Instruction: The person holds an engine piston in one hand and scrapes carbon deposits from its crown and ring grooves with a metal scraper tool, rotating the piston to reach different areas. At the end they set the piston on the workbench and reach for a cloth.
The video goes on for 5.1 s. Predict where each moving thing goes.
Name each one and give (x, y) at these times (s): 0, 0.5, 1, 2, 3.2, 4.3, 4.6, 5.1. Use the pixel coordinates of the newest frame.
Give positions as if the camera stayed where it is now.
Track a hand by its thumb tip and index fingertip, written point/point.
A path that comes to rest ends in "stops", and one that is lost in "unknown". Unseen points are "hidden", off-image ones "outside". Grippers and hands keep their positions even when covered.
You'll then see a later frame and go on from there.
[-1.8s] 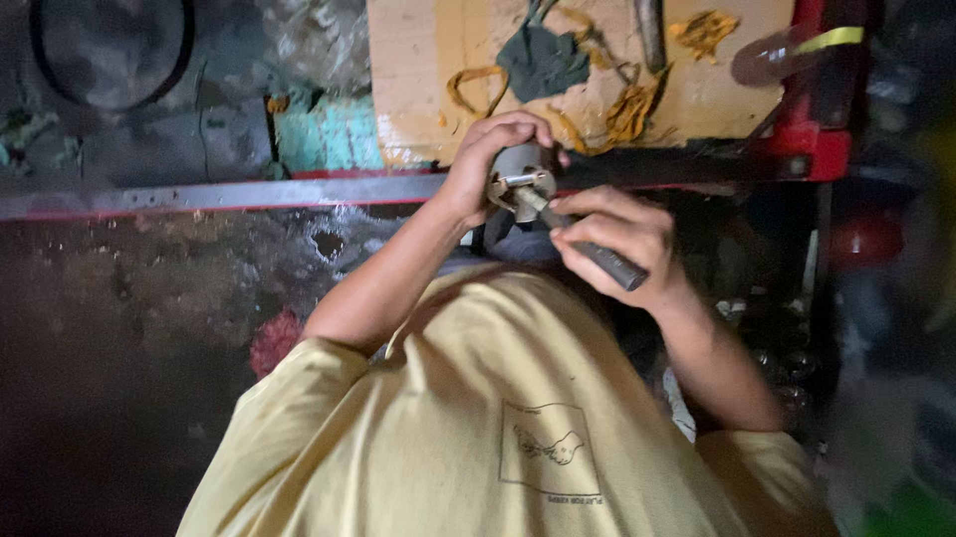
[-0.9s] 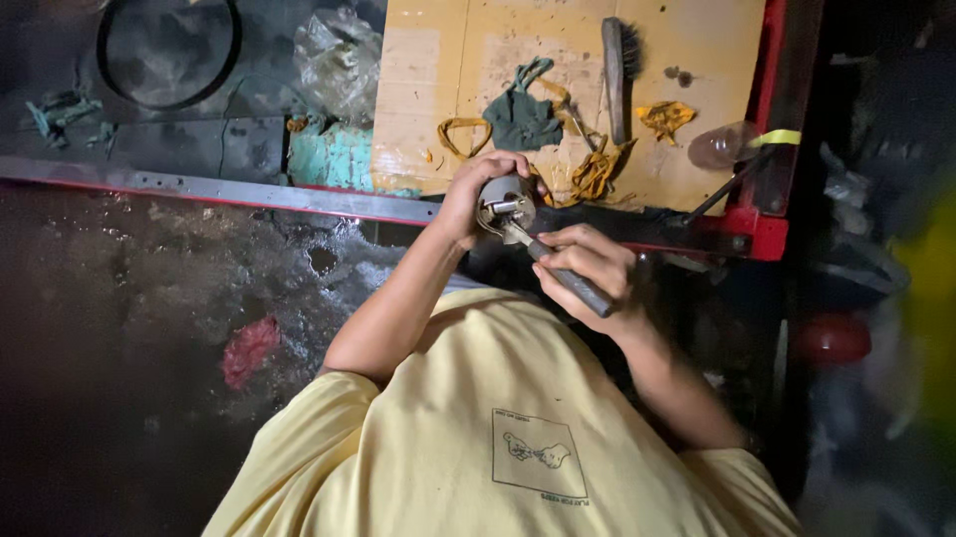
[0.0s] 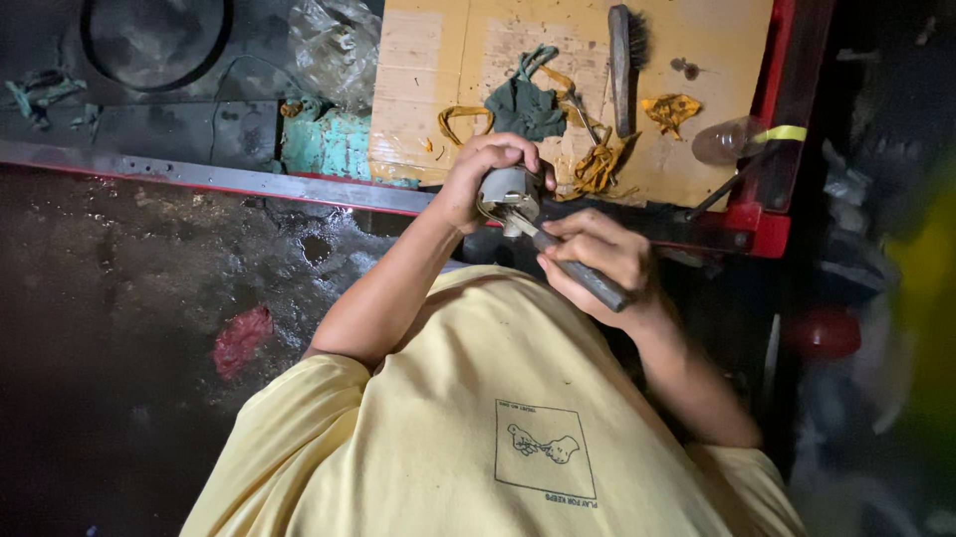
dark-handled metal scraper: (569, 264) (566, 266) (586, 270) (581, 258) (583, 261) (605, 247) (589, 248) (598, 254)
right hand: (542, 256)/(559, 252) (545, 257)/(560, 253) (562, 270)/(577, 263) (554, 253)/(572, 251) (557, 255)/(578, 252) (572, 238)/(597, 237) (564, 244)/(587, 241) (565, 254)/(589, 247)

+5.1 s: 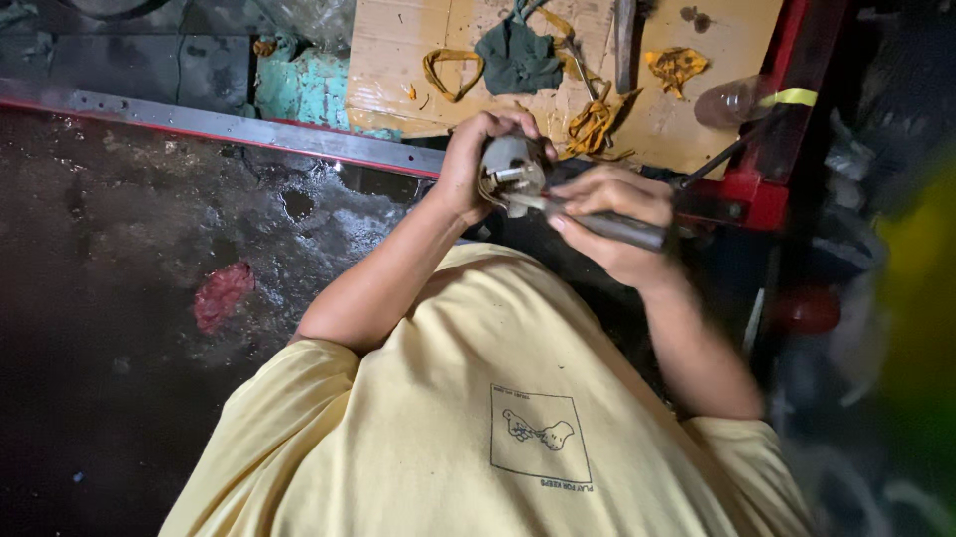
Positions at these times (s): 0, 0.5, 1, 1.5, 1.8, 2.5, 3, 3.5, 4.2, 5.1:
gray metal engine piston: (512, 169) (503, 159) (503, 164) (504, 159) (510, 156) (502, 145) (485, 134) (466, 145) (475, 125) (480, 129)
dark-handled metal scraper: (586, 219) (562, 222) (568, 222) (563, 224) (560, 220) (555, 204) (526, 185) (500, 215) (504, 203) (531, 167)
left hand: (502, 119)/(529, 128) (486, 115)/(516, 120) (487, 122)/(515, 128) (490, 118)/(518, 124) (496, 111)/(522, 118) (494, 102)/(519, 108) (472, 81)/(502, 95) (472, 99)/(496, 120) (466, 78)/(495, 90) (467, 85)/(498, 94)
right hand: (552, 218)/(577, 212) (534, 214)/(556, 211) (540, 214)/(563, 213) (537, 216)/(560, 214) (538, 208)/(559, 208) (528, 196)/(547, 196) (501, 172)/(523, 173) (477, 199)/(490, 198) (480, 189)/(490, 184) (506, 159)/(527, 160)

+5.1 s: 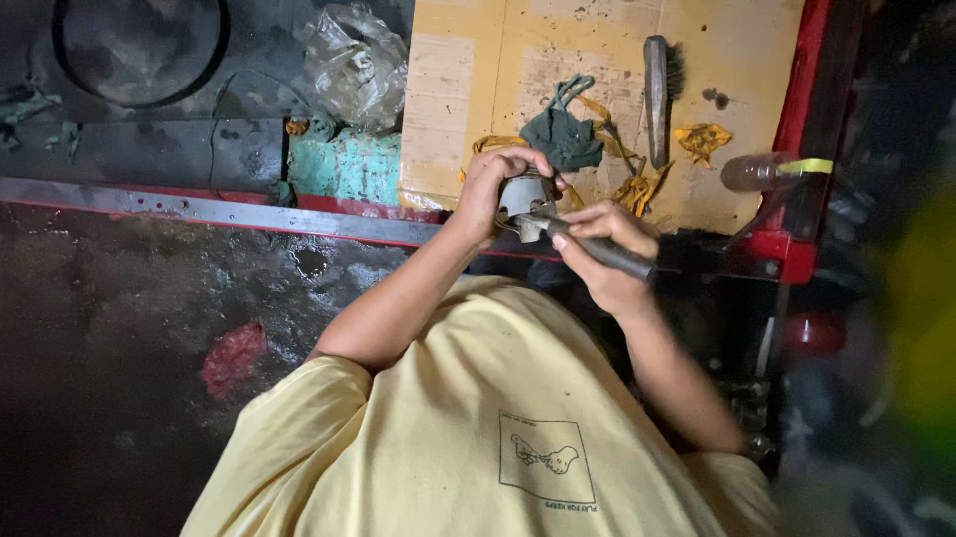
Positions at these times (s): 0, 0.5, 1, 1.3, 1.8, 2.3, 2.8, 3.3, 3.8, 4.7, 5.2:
gray metal engine piston: (526, 203) (511, 198) (505, 199) (502, 206) (506, 206) (516, 209) (523, 210) (521, 209) (508, 181) (521, 201) (525, 198)
dark-handled metal scraper: (589, 243) (585, 272) (588, 268) (588, 270) (602, 250) (590, 267) (590, 250) (599, 237) (629, 243) (605, 219) (599, 223)
left hand: (513, 164)/(542, 170) (497, 160)/(527, 166) (487, 159)/(519, 167) (478, 167)/(511, 173) (472, 183)/(509, 184) (501, 181)/(514, 182) (508, 183)/(522, 184) (508, 180)/(521, 181) (488, 152)/(502, 153) (510, 170)/(525, 170) (514, 168)/(532, 170)
right hand: (563, 236)/(586, 237) (554, 258)/(579, 259) (555, 265)/(581, 257) (556, 267)/(576, 255) (588, 246)/(599, 240) (632, 307)/(606, 296) (628, 273)/(603, 277) (644, 246)/(611, 260) (719, 271)/(664, 272) (669, 210)/(629, 232) (656, 224)/(624, 241)

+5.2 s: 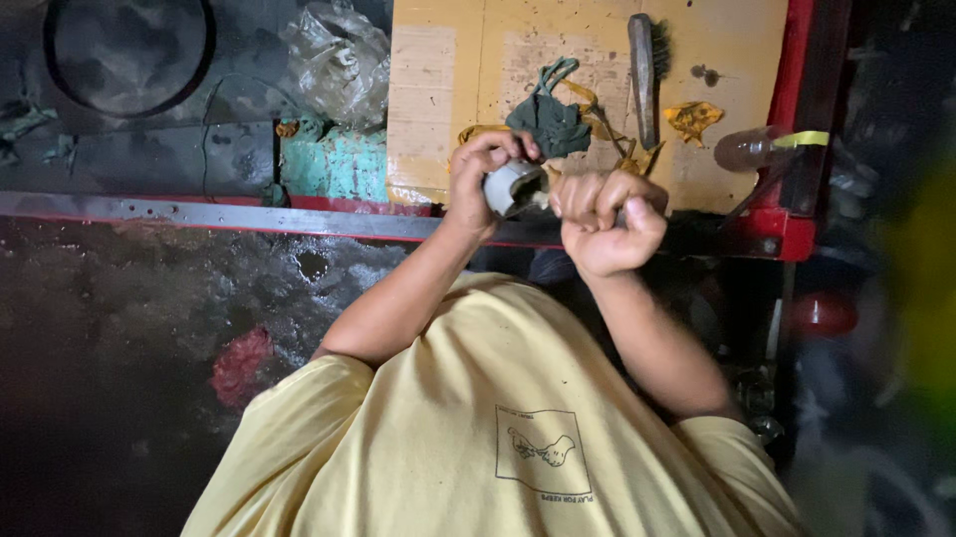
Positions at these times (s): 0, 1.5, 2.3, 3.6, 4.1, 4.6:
gray metal engine piston: (514, 186) (515, 194) (532, 203) (527, 200) stops
dark-handled metal scraper: (587, 207) (590, 219) (604, 213) (599, 213) (586, 227) (587, 217)
left hand: (501, 157)/(520, 158) (504, 165)/(521, 164) (523, 170)/(539, 170) (516, 167)/(532, 166) stops
right hand: (644, 204)/(615, 224) (651, 209)/(616, 231) (657, 200)/(625, 223) (664, 205)/(625, 226) (656, 208)/(619, 232) (649, 212)/(614, 231)

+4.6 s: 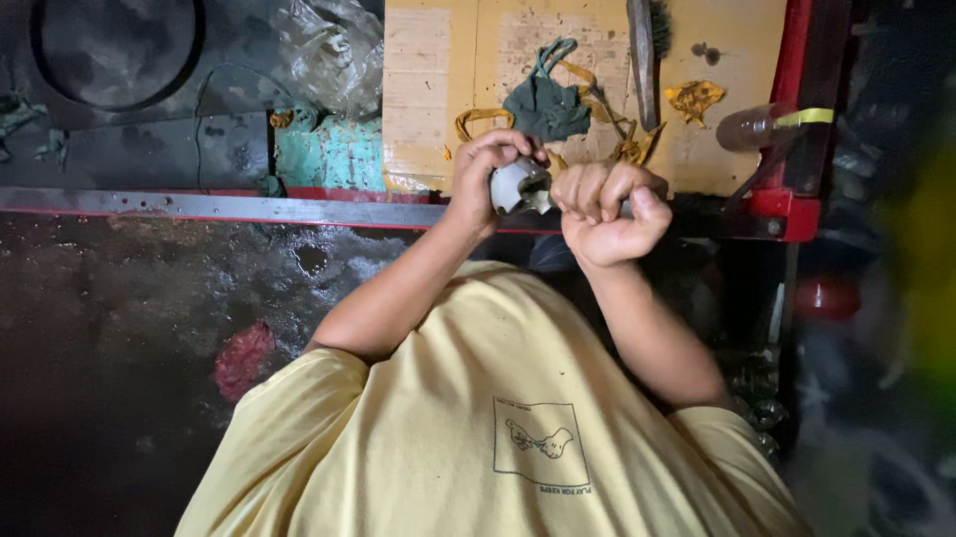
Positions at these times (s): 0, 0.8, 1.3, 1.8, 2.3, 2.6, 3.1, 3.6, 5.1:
gray metal engine piston: (520, 185) (516, 182) (517, 160) (514, 184) (498, 186) (499, 188) (498, 186) (504, 189) (510, 176)
dark-handled metal scraper: (587, 201) (591, 209) (646, 181) (601, 221) (579, 256) (577, 260) (573, 257) (584, 250) (581, 247)
left hand: (509, 154)/(527, 152) (513, 136)/(531, 141) (493, 135)/(534, 127) (499, 124)/(551, 153) (473, 115)/(529, 161) (468, 124)/(529, 166) (465, 123)/(527, 161) (464, 124)/(527, 161) (483, 96)/(538, 149)
right hand: (651, 194)/(615, 214) (671, 191)/(627, 217) (761, 169)/(714, 199) (689, 212)/(657, 232) (561, 270)/(580, 242) (551, 265)/(574, 248) (556, 260)/(579, 254) (566, 250)/(594, 244) (568, 257)/(587, 250)

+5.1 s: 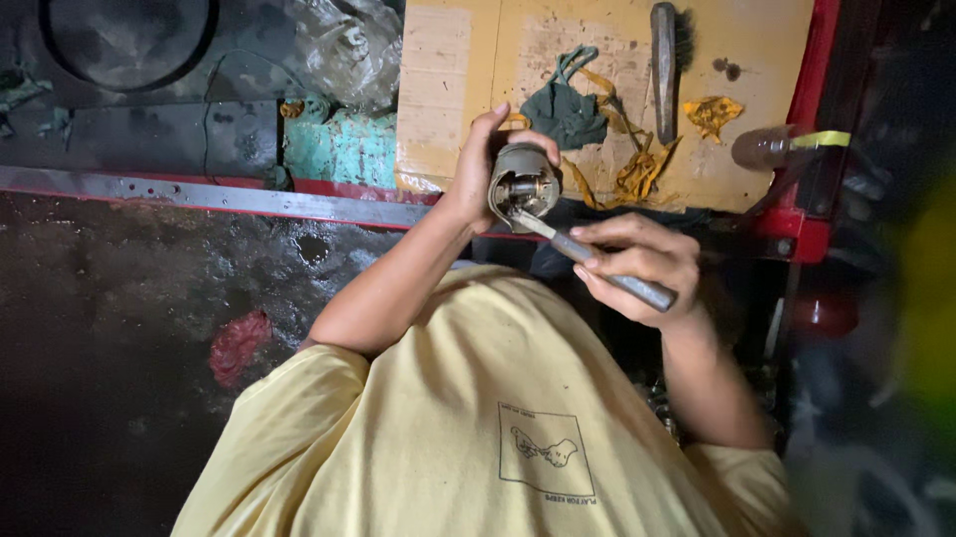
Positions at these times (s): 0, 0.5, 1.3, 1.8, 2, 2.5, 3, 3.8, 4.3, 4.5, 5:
gray metal engine piston: (523, 182) (523, 183) (528, 184) (540, 203) (541, 210) (539, 210) (556, 211) (549, 209) (540, 193) (536, 184) (536, 181)
dark-handled metal scraper: (593, 260) (597, 269) (603, 254) (611, 260) (597, 261) (620, 271) (674, 269) (640, 280) (627, 263) (635, 243) (604, 230)
left hand: (500, 100)/(553, 156) (504, 105)/(552, 158) (502, 101)/(557, 159) (520, 128)/(564, 179) (524, 132)/(567, 183) (522, 136)/(564, 183) (542, 169)/(579, 182) (536, 169)/(572, 183) (519, 154)/(562, 159) (513, 144)/(553, 149) (517, 146)/(560, 153)
right hand: (579, 269)/(600, 263) (574, 272)/(593, 268) (589, 258)/(615, 251) (593, 267)/(620, 262) (582, 265)/(599, 263) (603, 272)/(632, 269) (652, 259)/(692, 261) (621, 278)/(648, 282) (619, 281)/(642, 268) (646, 266)/(661, 251) (611, 254)/(615, 216)

